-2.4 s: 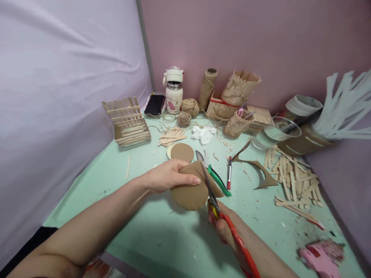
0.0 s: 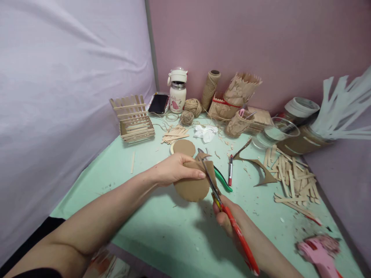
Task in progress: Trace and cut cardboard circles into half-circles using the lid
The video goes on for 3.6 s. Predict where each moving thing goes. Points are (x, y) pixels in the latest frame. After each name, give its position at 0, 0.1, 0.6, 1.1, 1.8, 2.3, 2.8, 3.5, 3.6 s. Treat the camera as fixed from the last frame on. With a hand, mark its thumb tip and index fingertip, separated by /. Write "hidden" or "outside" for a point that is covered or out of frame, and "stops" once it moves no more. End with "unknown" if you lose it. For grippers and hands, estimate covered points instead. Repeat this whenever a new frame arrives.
scissors with red and yellow handles: (218, 198) (218, 199) (223, 187) (219, 191) stops
brown cardboard circle: (192, 182) (192, 182) (201, 167) (199, 168) (200, 172) (200, 172) (200, 173) (200, 175) (200, 179)
curved cardboard offcut: (210, 168) (210, 168) (222, 157) (220, 157) (222, 156) (221, 156) (221, 157) (215, 149) (213, 147)
left hand: (208, 175)/(204, 176) (207, 176)/(202, 177) (210, 166)/(209, 158) (208, 165)/(206, 160) (211, 172)/(210, 166) (211, 171)/(208, 166) (211, 173)/(209, 166) (210, 175)/(209, 167) (210, 177)/(211, 169)
right hand: (210, 208)/(219, 219) (208, 209)/(220, 219) (216, 192)/(220, 205) (223, 198)/(209, 203) (233, 206)/(213, 207) (230, 201)/(212, 206) (224, 199)/(219, 212) (234, 206)/(221, 210) (234, 207)/(220, 210)

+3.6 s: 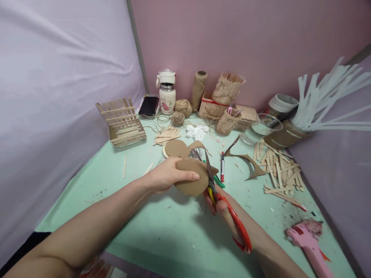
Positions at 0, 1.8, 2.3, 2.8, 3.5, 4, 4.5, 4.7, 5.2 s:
scissors with red and yellow handles: (212, 188) hidden (212, 195) (215, 191) (214, 183) (213, 185) (215, 188) (216, 189) (223, 182)
curved cardboard offcut: (203, 146) (209, 148) (208, 145) (196, 154) stops
left hand: (201, 175)/(203, 168) (198, 186)/(201, 181) (196, 186)/(196, 182) (194, 186)/(196, 181) (196, 175)/(202, 172) (194, 177)/(199, 174) (197, 180)/(201, 175) (199, 181)/(201, 177) (198, 177)/(198, 175)

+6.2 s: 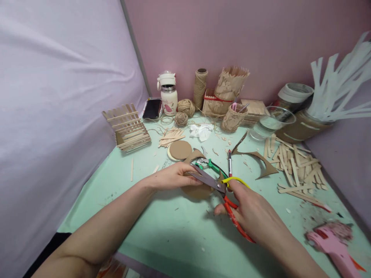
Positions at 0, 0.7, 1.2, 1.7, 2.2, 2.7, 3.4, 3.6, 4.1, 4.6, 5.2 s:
scissors with red and yellow handles: (221, 187) (226, 186) (234, 174) (246, 172) (240, 173) (235, 177) (224, 181) (223, 181) (224, 185) (225, 185) (238, 175)
brown cardboard circle: (197, 185) (197, 186) (203, 177) (212, 176) (204, 178) (200, 173) (199, 179) (199, 180) (200, 180) (200, 180) (198, 176)
left hand: (202, 183)/(208, 183) (207, 178)/(209, 180) (196, 157)/(209, 162) (212, 205)/(207, 149) (211, 204)/(213, 156) (200, 176)/(211, 170) (201, 178)/(210, 175) (200, 179)/(209, 176) (202, 179)/(209, 177) (202, 180)/(206, 178) (200, 164)/(207, 163)
right hand: (219, 200)/(229, 199) (219, 196)/(233, 199) (217, 183)/(227, 186) (225, 177)/(232, 180) (226, 176)/(229, 184) (221, 185)/(233, 185) (218, 191)/(229, 187) (216, 194)/(230, 189) (217, 195)/(233, 196) (218, 195)/(232, 196) (226, 181)/(239, 188)

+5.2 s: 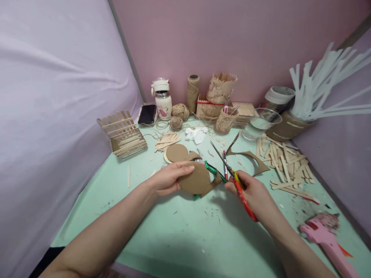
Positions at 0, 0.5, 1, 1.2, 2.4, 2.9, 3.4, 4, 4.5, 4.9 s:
scissors with red and yellow handles: (233, 175) (221, 178) (221, 181) (221, 182) (248, 179) hidden hidden (239, 168) stops
brown cardboard circle: (195, 178) (193, 177) (195, 178) (195, 179) (201, 176) (198, 176) (201, 179) (204, 174) (209, 177) (211, 179)
left hand: (196, 166)/(203, 165) (200, 172)/(203, 168) (203, 175)/(205, 172) (203, 175)/(205, 172) (202, 165)/(205, 162) (195, 165)/(201, 166) (197, 167)/(204, 169) (197, 166)/(204, 162) (199, 168)/(201, 157) (217, 210)/(212, 161)
right hand: (222, 182)/(234, 188) (216, 189)/(227, 188) (216, 189)/(227, 189) (216, 189)/(229, 191) (248, 187)/(254, 191) unknown

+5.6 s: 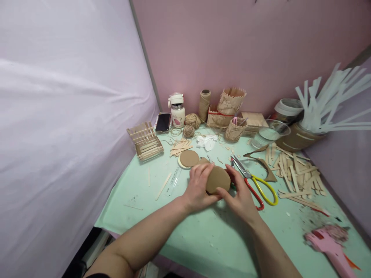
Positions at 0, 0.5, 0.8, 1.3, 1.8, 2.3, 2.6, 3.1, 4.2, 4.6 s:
brown cardboard circle: (219, 181) (217, 181) (219, 184) (220, 182) (211, 174) (205, 171) (206, 171) (204, 170) (164, 146) (161, 145)
curved cardboard offcut: (203, 161) (203, 161) (203, 161) (203, 161) (203, 161) (203, 161) (203, 161) (203, 161) (198, 170) (202, 170)
left hand: (224, 196)/(215, 163) (225, 205)/(212, 162) (227, 212)/(216, 164) (225, 204)/(216, 162) (218, 191)/(205, 156) (217, 184)/(198, 154) (217, 184)/(198, 155) (216, 183)/(198, 154) (151, 146)/(168, 137) (147, 144)/(165, 136)
right hand: (218, 185)/(224, 166) (210, 195)/(225, 165) (211, 193)/(222, 166) (213, 193)/(222, 167) (212, 189)/(227, 163) (209, 193)/(224, 167) (207, 192)/(220, 168) (215, 189)/(221, 170) (207, 190)/(213, 184) (216, 184)/(217, 187)

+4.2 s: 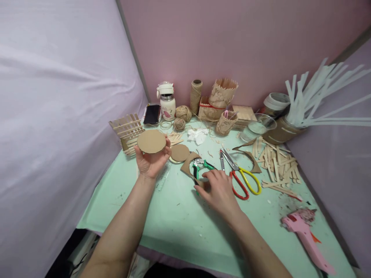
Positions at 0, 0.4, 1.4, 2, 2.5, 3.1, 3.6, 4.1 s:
brown cardboard circle: (151, 141) (148, 141) (153, 142) (190, 169) (195, 185) (200, 190) stops
curved cardboard offcut: (188, 165) (192, 165) (227, 159) (221, 151) stops
red and silver pen: (222, 161) (222, 161) (222, 161) (222, 161) (222, 161) (222, 161) (215, 138) (229, 128)
left hand: (137, 142)/(156, 132) (132, 140)/(153, 131) (139, 143)/(156, 132) (193, 185)/(197, 157) (197, 199)/(202, 174) (203, 210)/(206, 179) (205, 212)/(206, 180) (201, 198)/(199, 174)
right hand: (197, 184)/(203, 178) (206, 178)/(207, 181) (223, 159)/(224, 162) (213, 168)/(219, 164) (212, 176)/(214, 179) (226, 156)/(227, 160) (210, 139)/(213, 136) (224, 133)/(224, 129)

